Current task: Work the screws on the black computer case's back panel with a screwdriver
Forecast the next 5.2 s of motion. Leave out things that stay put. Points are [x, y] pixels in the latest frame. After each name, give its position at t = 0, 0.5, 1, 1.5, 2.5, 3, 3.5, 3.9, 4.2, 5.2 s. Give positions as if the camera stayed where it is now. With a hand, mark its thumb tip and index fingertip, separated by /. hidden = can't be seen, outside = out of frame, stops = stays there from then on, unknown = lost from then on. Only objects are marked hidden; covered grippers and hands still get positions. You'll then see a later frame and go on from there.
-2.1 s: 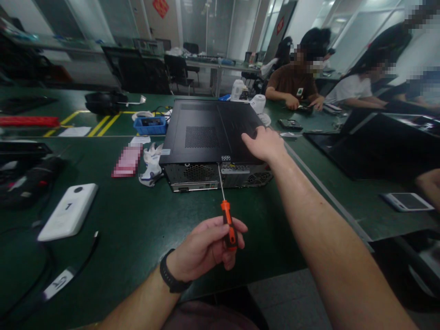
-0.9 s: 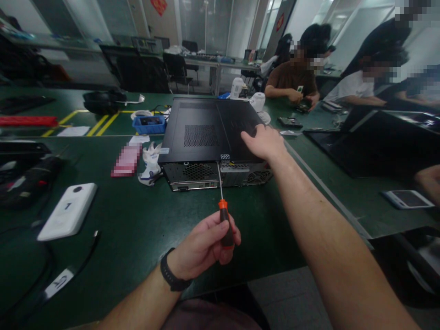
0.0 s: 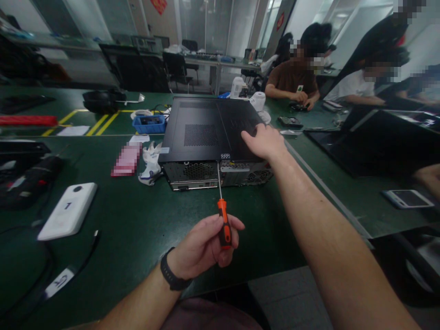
left hand: [222, 219]/[239, 225] [222, 220]/[231, 228] [223, 222]/[230, 230] [223, 223]/[233, 228] [223, 224]/[238, 227] [221, 220]/[238, 226] [218, 217]/[235, 224] [221, 222]/[230, 227] [222, 223]/[233, 226] [220, 219]/[236, 226]

